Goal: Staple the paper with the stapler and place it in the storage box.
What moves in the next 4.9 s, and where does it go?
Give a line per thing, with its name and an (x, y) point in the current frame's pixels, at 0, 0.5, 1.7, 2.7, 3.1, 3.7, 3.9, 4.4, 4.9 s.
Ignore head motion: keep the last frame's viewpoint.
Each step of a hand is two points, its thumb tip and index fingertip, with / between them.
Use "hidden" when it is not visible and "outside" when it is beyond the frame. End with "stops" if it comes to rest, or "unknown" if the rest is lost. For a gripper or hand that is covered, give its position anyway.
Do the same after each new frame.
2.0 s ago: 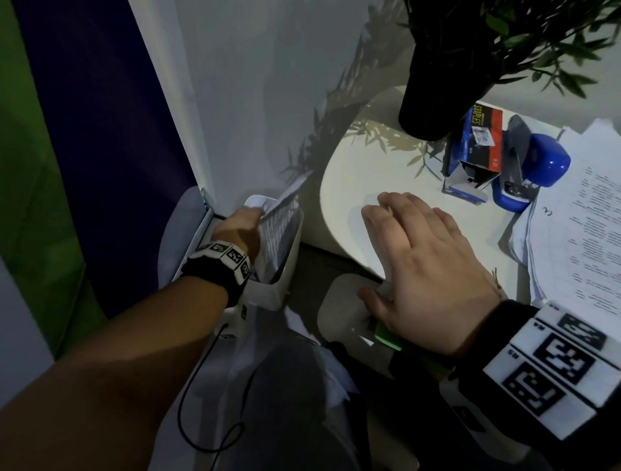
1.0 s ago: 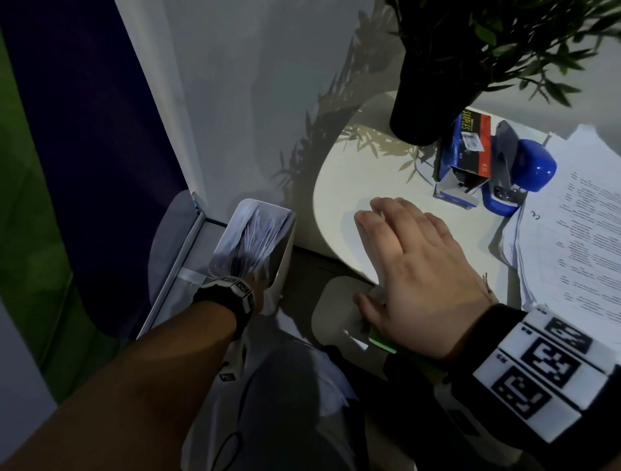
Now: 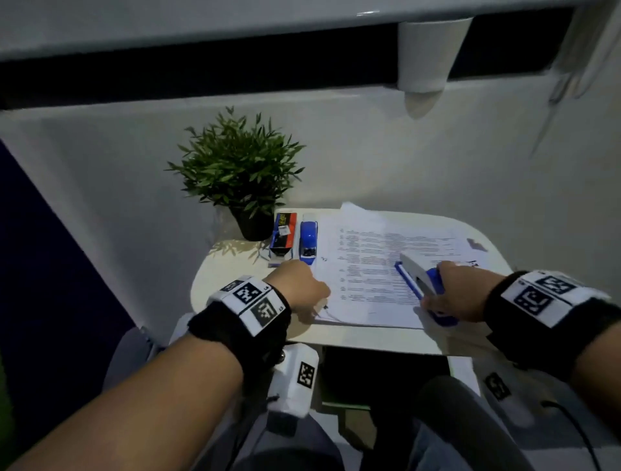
large blue and white stapler: (427, 286) (427, 287) (440, 260) (395, 193) (418, 185) (477, 162) (445, 186) (398, 263) (413, 334)
set of printed paper sheets: (383, 272) (395, 267) (355, 248) (426, 347) (437, 350) (424, 339) (421, 341) (419, 347) (414, 369)
left hand: (325, 288)/(311, 297) (334, 277)/(327, 279) (293, 209)/(296, 206) (376, 240)/(380, 249) (383, 245)/(392, 260) (355, 254)/(366, 269) (342, 254)/(351, 261) (364, 309)/(375, 301) (364, 314)/(363, 259)
right hand: (416, 298)/(440, 287) (428, 283)/(442, 280) (431, 278)/(439, 256) (408, 160)/(399, 151) (432, 141)/(419, 195) (468, 131)/(459, 150) (426, 198)/(422, 179) (424, 291)/(422, 264) (421, 352)/(411, 320)

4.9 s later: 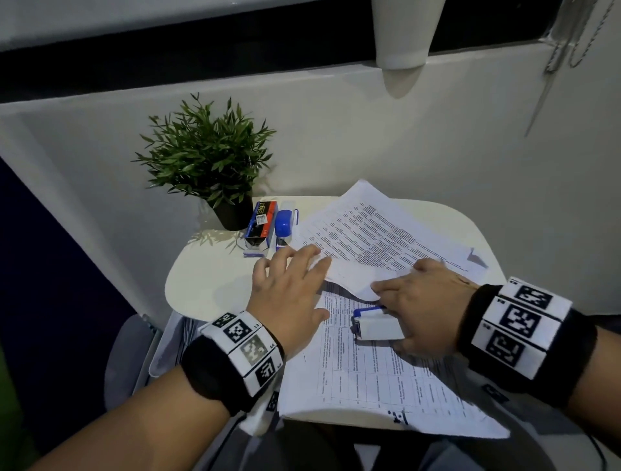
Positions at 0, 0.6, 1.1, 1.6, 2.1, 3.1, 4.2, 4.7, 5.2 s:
large blue and white stapler: (380, 324) (391, 283) (399, 140) (388, 176) (467, 143) (393, 291) (432, 284) (390, 257) (401, 268)
set of printed paper sheets: (378, 359) (381, 349) (383, 337) (391, 346) (376, 340) (357, 358) (379, 372) (375, 381) (378, 384)
left hand: (332, 304)/(331, 248) (322, 249)/(328, 243) (324, 209)/(328, 208) (320, 209)/(328, 211) (305, 221)/(311, 222) (337, 281)/(325, 257) (339, 299)/(347, 273) (334, 317)/(355, 278) (342, 320)/(371, 275)
right hand: (386, 343)/(382, 310) (380, 312)/(383, 278) (393, 107)/(396, 130) (397, 143)/(389, 176) (494, 92)/(453, 126) (375, 263)/(380, 279) (398, 272)/(427, 282) (360, 227)/(367, 255) (384, 238)/(379, 260)

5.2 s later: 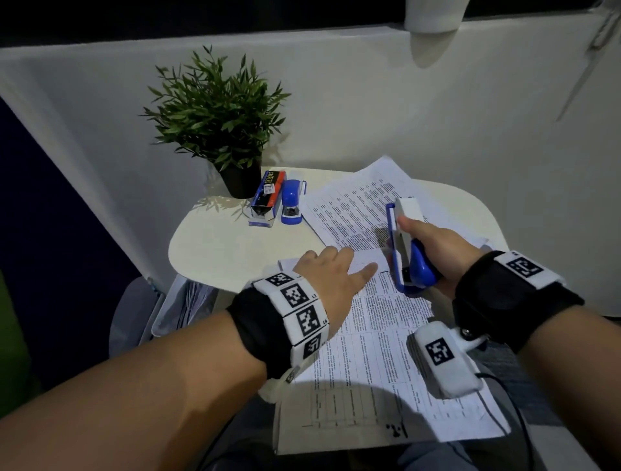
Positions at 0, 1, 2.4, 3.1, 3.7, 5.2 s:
large blue and white stapler: (409, 247) (388, 171) (437, 178) (509, 166) (431, 264) (444, 250)
set of printed paper sheets: (374, 359) (363, 343) (366, 339) (336, 335) (341, 329) (317, 374)
left hand: (343, 295)/(377, 253) (347, 210)/(350, 215) (355, 209)/(352, 217) (310, 219)/(311, 224) (311, 224)/(314, 227) (328, 283)/(339, 281)
right hand: (394, 215)/(387, 237) (382, 138)/(384, 147) (470, 127)/(431, 142) (583, 119)/(536, 120) (409, 217)/(421, 237) (378, 299)/(386, 301)

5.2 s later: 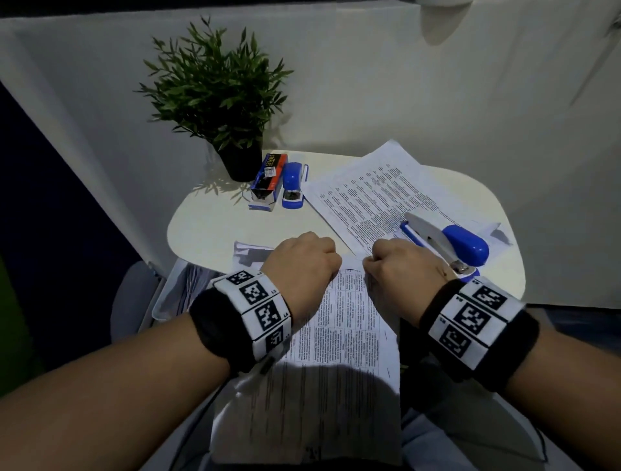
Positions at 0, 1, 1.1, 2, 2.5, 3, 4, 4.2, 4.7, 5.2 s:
set of printed paper sheets: (315, 359) (308, 352) (303, 353) (11, 255) (127, 273) (148, 261) (178, 279) (179, 276) (183, 268) (185, 277)
left hand: (328, 269)/(339, 267) (265, 238)/(258, 243) (247, 245)/(247, 240) outside (67, 286)/(88, 287) (91, 289)/(105, 283) (142, 299)/(143, 307) unknown
right hand: (379, 286)/(386, 288) (366, 265)/(359, 268) (357, 257)/(356, 256) (173, 264)/(196, 231) (173, 274)/(189, 230) (169, 278)/(192, 233) (167, 279)/(189, 231) (166, 279)/(188, 231) (161, 277)/(194, 233) (170, 283)/(205, 246)

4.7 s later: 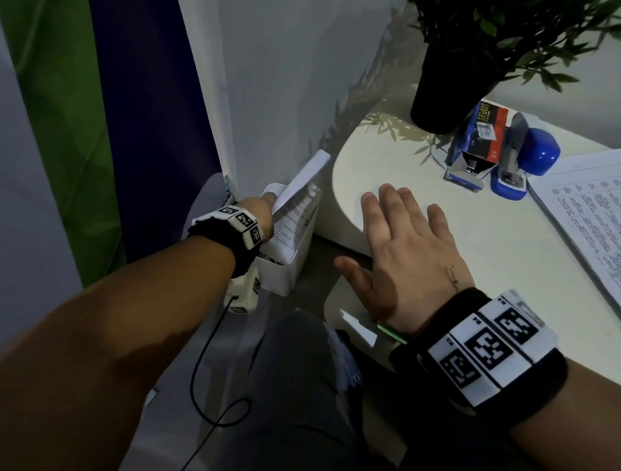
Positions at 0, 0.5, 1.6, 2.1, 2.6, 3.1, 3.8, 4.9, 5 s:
set of printed paper sheets: (293, 209) (288, 218) (294, 218) (290, 221) hidden hidden hidden hidden hidden
set of printed paper sheets: (587, 209) (587, 209) (587, 209) (587, 209) (587, 209) (565, 250) (506, 344) (544, 194) (532, 180)
left hand: (270, 227)/(270, 200) (265, 218)/(268, 205) (271, 209)/(272, 200) (272, 234)/(268, 229) (473, 171)/(491, 167) outside/(606, 244) outside/(618, 205) outside/(618, 170) (609, 189)/(595, 161)
right hand: (338, 247)/(369, 190) (337, 254)/(370, 210) (336, 254)/(374, 210) (336, 251)/(367, 196) (481, 271)/(472, 237) outside outside outside outside

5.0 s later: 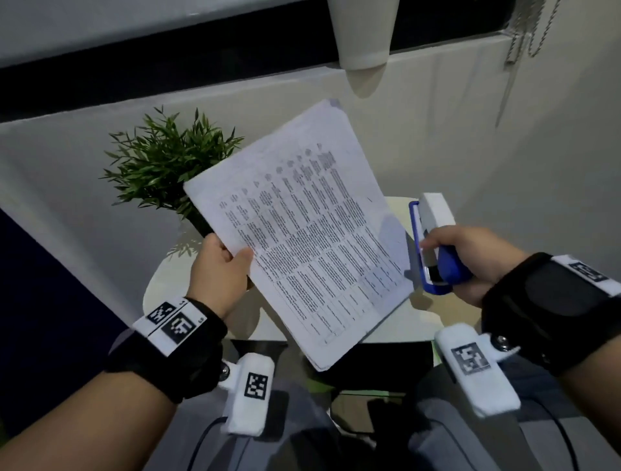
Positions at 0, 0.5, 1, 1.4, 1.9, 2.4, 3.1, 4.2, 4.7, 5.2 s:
large blue and white stapler: (437, 243) (399, 251) (350, 278) (419, 147) (364, 176) (354, 181) (371, 306) (371, 304) (383, 282) (395, 302)
set of printed paper sheets: (303, 233) (308, 248) (336, 351) (346, 308) (371, 327) (382, 341) (367, 362) (374, 368) (381, 372) (379, 377)
left hand: (252, 245)/(250, 232) (260, 273)/(250, 255) (322, 285)/(310, 239) (289, 235)/(287, 234) (304, 251)/(301, 260) (309, 259)/(305, 256) (298, 263)/(285, 217) (290, 301)/(324, 278) (285, 307)/(318, 295) (282, 325)/(323, 291)
right hand: (416, 245)/(413, 240) (382, 246)/(384, 248) (374, 306)/(344, 284) (400, 123)/(401, 136) (356, 138)/(357, 162) (340, 143)/(349, 176) (336, 294)/(361, 294) (343, 297)/(363, 268) (362, 285)/(362, 245) (384, 308)/(365, 263)

